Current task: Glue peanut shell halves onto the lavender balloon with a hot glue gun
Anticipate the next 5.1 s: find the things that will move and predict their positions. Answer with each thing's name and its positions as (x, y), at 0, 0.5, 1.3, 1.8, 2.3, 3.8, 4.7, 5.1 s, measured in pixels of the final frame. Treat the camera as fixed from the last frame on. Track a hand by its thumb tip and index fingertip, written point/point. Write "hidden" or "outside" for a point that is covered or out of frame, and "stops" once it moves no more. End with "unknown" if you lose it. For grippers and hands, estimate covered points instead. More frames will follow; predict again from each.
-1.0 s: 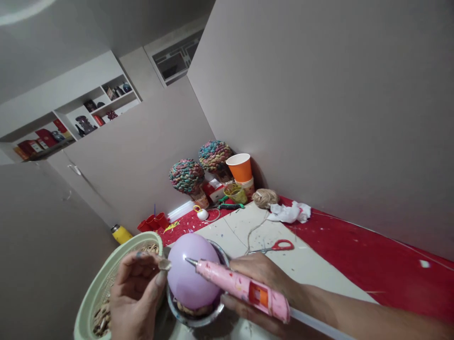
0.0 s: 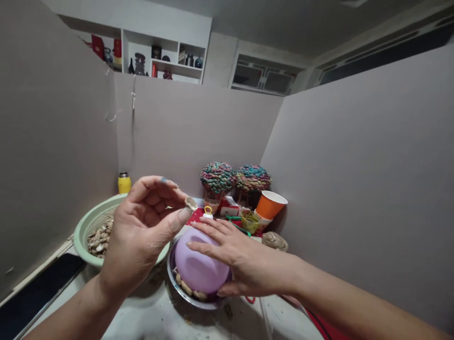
lavender balloon: (201, 261) (204, 255) (209, 247) (209, 246) (208, 249) (221, 262) (223, 262) (220, 266)
peanut shell half: (191, 203) (192, 200) (210, 230) (213, 227) (216, 234) hidden hidden hidden
left hand: (190, 209)/(175, 191) (192, 205)/(179, 190) (214, 231)/(214, 235) (215, 230)/(214, 236) (208, 228)/(218, 228) (225, 282)/(216, 230) (230, 289)/(217, 233) (213, 263)/(213, 231)
right hand: (223, 296)/(188, 247) (220, 276)/(192, 230) (237, 247)/(216, 211) (238, 247)/(218, 210) (238, 246)/(217, 214) (234, 250)/(228, 257) (236, 253)/(228, 243) (228, 257)/(217, 227)

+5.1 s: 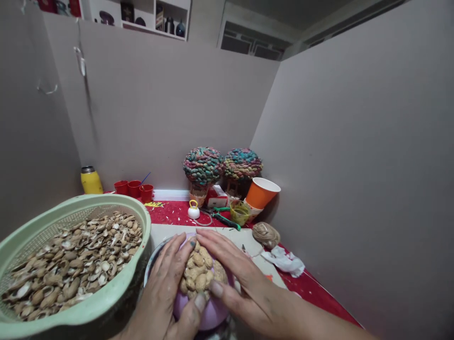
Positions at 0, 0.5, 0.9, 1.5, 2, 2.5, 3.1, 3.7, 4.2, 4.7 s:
lavender balloon: (203, 285) (205, 284) (203, 283) (203, 283) (202, 281) (201, 282) (202, 280) (200, 283) (199, 288) (193, 286)
left hand: (191, 290)/(191, 245) (190, 286)/(192, 243) (194, 285)/(192, 242) (192, 280)/(192, 243) (169, 258)/(177, 231) (183, 260)/(184, 238) (183, 266)/(187, 239) (181, 260)/(184, 238) (168, 248)/(171, 227) (124, 295)/(159, 226)
right hand: (211, 283)/(196, 238) (213, 288)/(197, 239) (212, 289)/(196, 240) (211, 290)/(196, 240) (212, 289)/(198, 239) (234, 291)/(222, 290) (215, 304)/(209, 308) (230, 296)/(215, 298) (313, 332)/(300, 302) outside

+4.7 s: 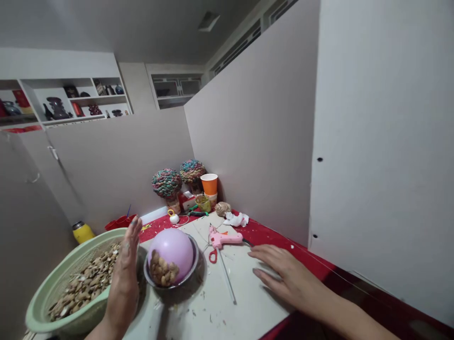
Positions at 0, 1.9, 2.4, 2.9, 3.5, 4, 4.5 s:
pink hot glue gun: (222, 238) (216, 222) stops
right hand: (256, 268)/(247, 256) (205, 224)/(205, 235) (205, 225)/(201, 232) stops

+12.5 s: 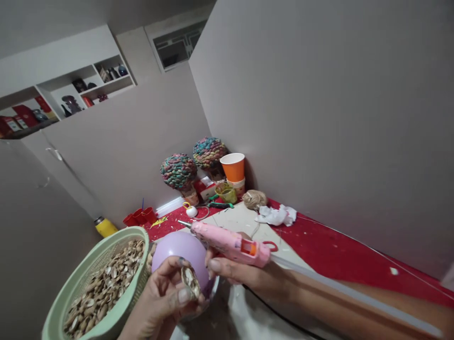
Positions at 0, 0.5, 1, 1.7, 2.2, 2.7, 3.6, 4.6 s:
pink hot glue gun: (231, 245) (219, 244) (218, 245) (222, 243) (232, 239) (235, 252) (244, 282) (223, 301)
peanut shell half: (190, 280) (202, 270) (201, 273) (194, 266) (185, 259) (179, 265) (166, 275) (178, 283)
left hand: (193, 288)/(187, 266) (208, 279)/(196, 258) (207, 284)/(195, 261) (199, 275)/(189, 252) (188, 263)/(183, 241) (180, 265)/(179, 249) (161, 275)/(165, 262) (174, 287)/(173, 272)
right hand: (208, 266)/(199, 261) (205, 268)/(211, 267) (210, 271)/(210, 269) (209, 263)/(206, 263) (209, 252)/(206, 252) unknown

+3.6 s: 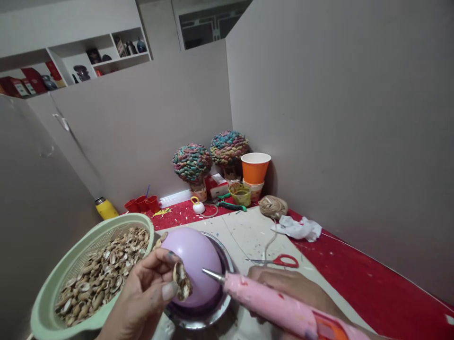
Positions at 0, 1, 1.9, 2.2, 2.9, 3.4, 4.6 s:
pink hot glue gun: (291, 313) (251, 325) (252, 321) (252, 317) (250, 315) (247, 316) (252, 318)
peanut shell half: (182, 281) (195, 293) (197, 297) (197, 297) (194, 290) (191, 286) (184, 273)
left hand: (178, 282)/(179, 263) (192, 298)/(186, 276) (198, 305)/(187, 281) (196, 305)/(188, 281) (193, 299)/(183, 276) (189, 294)/(179, 270) (188, 280)/(172, 259)
right hand: outside/(240, 304) (269, 328)/(261, 334) (258, 321)/(261, 325) (243, 329)/(260, 322) (256, 313)/(256, 322) (239, 325)/(262, 324) (238, 316)/(260, 319)

